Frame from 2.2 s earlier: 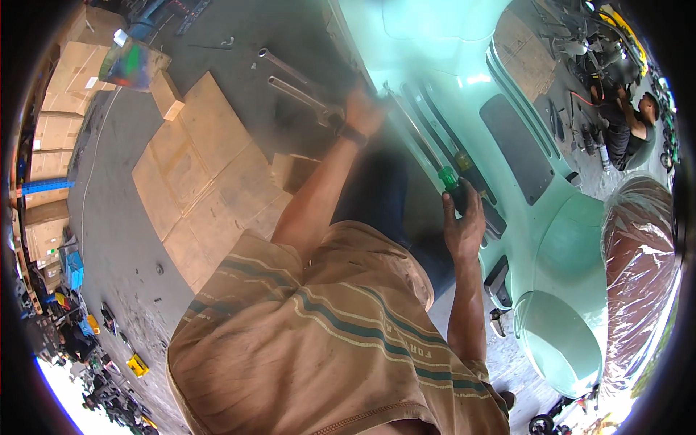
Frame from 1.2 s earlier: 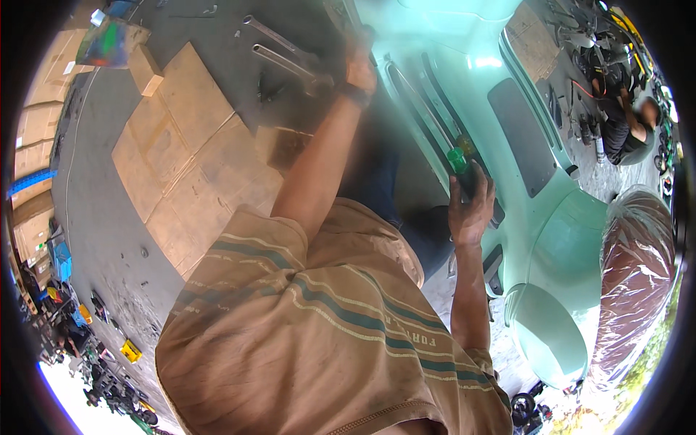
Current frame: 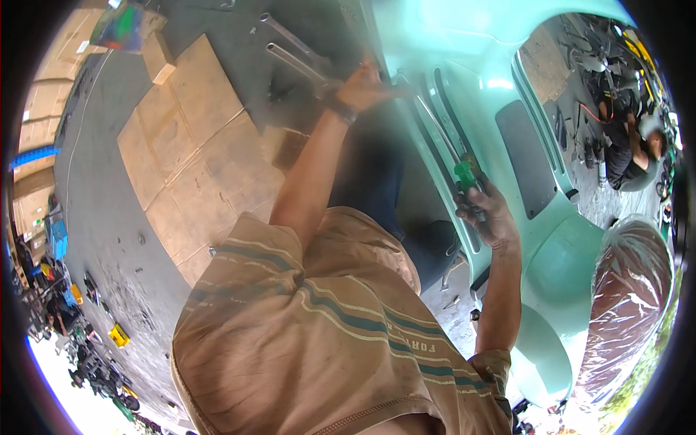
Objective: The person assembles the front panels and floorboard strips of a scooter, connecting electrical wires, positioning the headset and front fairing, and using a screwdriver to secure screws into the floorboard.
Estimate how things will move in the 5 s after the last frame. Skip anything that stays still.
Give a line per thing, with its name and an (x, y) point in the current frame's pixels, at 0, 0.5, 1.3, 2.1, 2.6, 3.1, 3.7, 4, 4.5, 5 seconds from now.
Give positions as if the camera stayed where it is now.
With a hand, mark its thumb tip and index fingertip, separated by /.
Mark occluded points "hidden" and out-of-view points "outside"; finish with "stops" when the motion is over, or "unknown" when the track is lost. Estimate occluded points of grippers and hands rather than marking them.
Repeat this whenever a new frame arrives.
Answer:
green and black handled screwdriver: (461, 166) (464, 168) (468, 159) (451, 164) (446, 158) (434, 157) (445, 161) (444, 157) (449, 160) (455, 167)
left hand: (412, 91)/(389, 47) (411, 96)/(397, 45) (407, 94)/(393, 40) (406, 99)/(386, 42) (391, 90)/(381, 55) (390, 86)/(375, 48) (386, 87)/(374, 53) (386, 86)/(382, 62) (370, 43)/(392, 37) (375, 64)/(373, 56)
right hand: (485, 171)/(468, 173) (486, 175)/(472, 172) (467, 180)/(484, 167) (474, 183)/(474, 169) (467, 176)/(462, 171) (453, 175)/(444, 171) (459, 181)/(466, 169) (454, 178)/(462, 166) (456, 173)/(467, 160) (466, 183)/(470, 173)

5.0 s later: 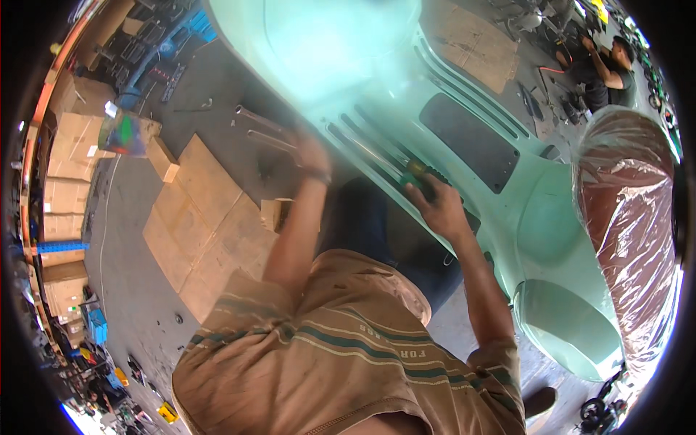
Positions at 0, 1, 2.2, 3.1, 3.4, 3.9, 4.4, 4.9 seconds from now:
green and black handled screwdriver: (403, 179) (466, 264) (480, 174) (475, 74) (480, 70) (473, 78) stops
left hand: (313, 124)/(312, 118) (399, 134)/(395, 128) (439, 80)/(444, 78) (421, 48)/(424, 46) (432, 48)/(435, 49) (443, 53)/(445, 55) (440, 54)/(441, 55) (438, 55)/(439, 58)
right hand: (414, 189)/(423, 180) (467, 281)/(473, 268) (481, 188)/(492, 185) (485, 84)/(488, 79) (507, 78)/(504, 82) (504, 89)/(499, 101) (505, 83)/(496, 99) (500, 85)/(490, 108)

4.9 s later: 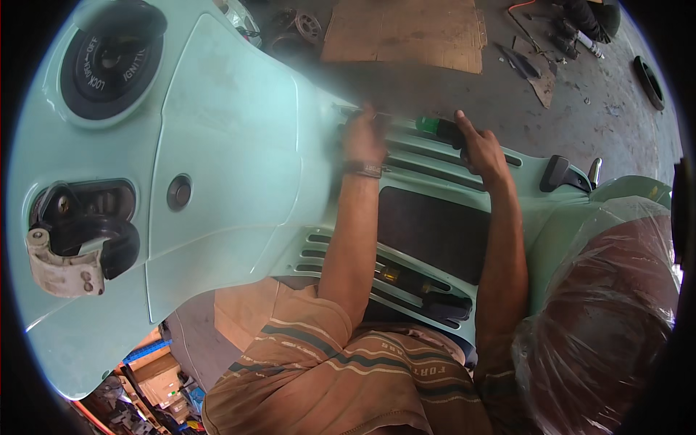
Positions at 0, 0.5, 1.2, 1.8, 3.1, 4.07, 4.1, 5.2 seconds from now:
green and black handled screwdriver: (421, 123) (419, 119) (410, 120) (416, 124) (421, 124) (499, 152) stops
left hand: (373, 106)/(376, 108) (355, 102)/(339, 93) (337, 119)/(332, 90) unknown
right hand: (456, 117)/(459, 143) (441, 115)/(452, 122) (425, 115)/(436, 118) (445, 118)/(445, 127) (445, 119)/(446, 126) (521, 167)/(511, 171) stops

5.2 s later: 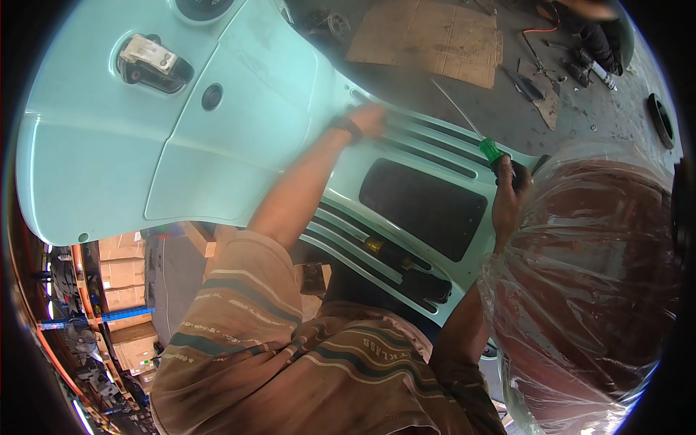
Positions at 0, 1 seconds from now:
left hand: (385, 127)/(380, 120) (375, 145)/(378, 138)

